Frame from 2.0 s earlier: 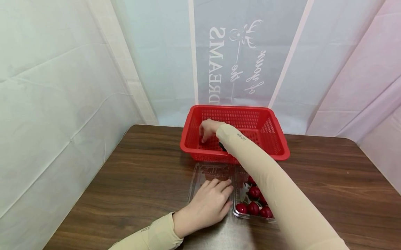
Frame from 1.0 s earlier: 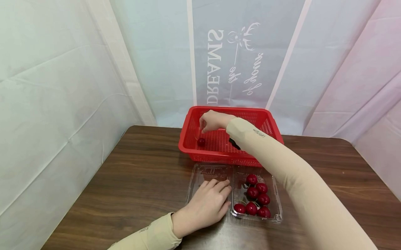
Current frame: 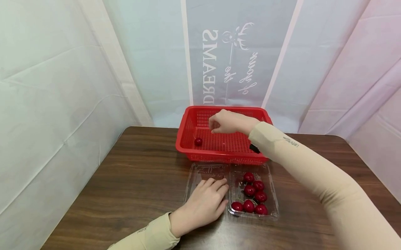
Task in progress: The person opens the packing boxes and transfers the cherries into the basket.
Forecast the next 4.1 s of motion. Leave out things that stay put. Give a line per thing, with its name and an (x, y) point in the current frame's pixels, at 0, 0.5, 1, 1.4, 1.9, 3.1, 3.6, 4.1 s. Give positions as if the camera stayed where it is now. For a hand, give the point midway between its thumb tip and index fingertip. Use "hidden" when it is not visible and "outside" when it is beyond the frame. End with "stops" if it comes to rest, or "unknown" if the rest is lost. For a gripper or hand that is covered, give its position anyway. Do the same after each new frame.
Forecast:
right hand: (215, 133) (224, 135) (233, 141) (239, 146) (244, 155) (250, 179) (252, 185) (254, 189)

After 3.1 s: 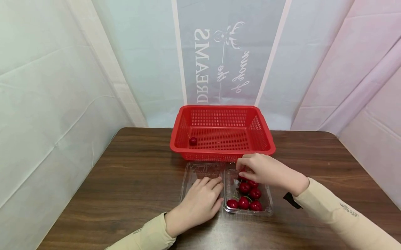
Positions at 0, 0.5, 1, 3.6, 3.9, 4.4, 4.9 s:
right hand: (244, 176) (246, 182) (248, 186) (244, 192) (244, 193) (244, 192) (244, 188)

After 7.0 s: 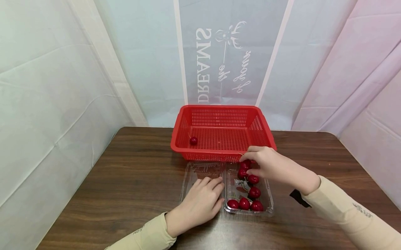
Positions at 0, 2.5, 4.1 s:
dark red cherry: (246, 165) (235, 137) (218, 127)
right hand: (247, 170) (236, 140) (219, 130)

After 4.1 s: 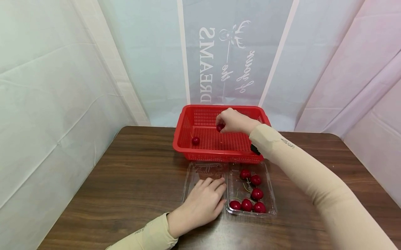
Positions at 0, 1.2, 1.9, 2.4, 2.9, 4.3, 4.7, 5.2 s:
dark red cherry: (221, 127) (209, 126) (206, 129) (204, 132) (203, 137) (202, 139) stops
right hand: (222, 131) (211, 129) (208, 132) (206, 133) (205, 137) (203, 141) (203, 141) (200, 138)

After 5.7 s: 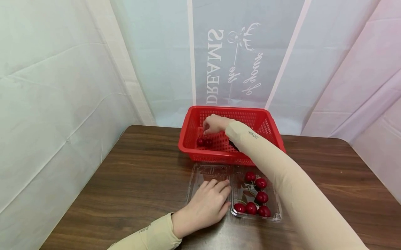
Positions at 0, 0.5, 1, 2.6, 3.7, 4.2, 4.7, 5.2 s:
right hand: (207, 134) (210, 133) (216, 134) (236, 144) (253, 157) (258, 165) (258, 175) (259, 185)

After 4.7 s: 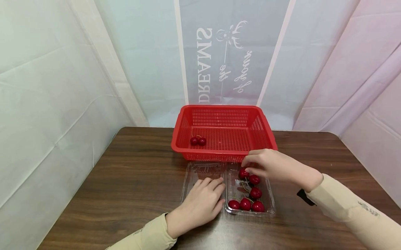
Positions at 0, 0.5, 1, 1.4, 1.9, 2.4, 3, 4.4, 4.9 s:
dark red cherry: (256, 193) (256, 193) (256, 193) (256, 193) (253, 192) (251, 191) (248, 191) stops
right hand: (250, 172) (251, 181) (255, 188) (258, 193) (257, 194) (255, 196) (252, 197) (249, 194) (250, 193)

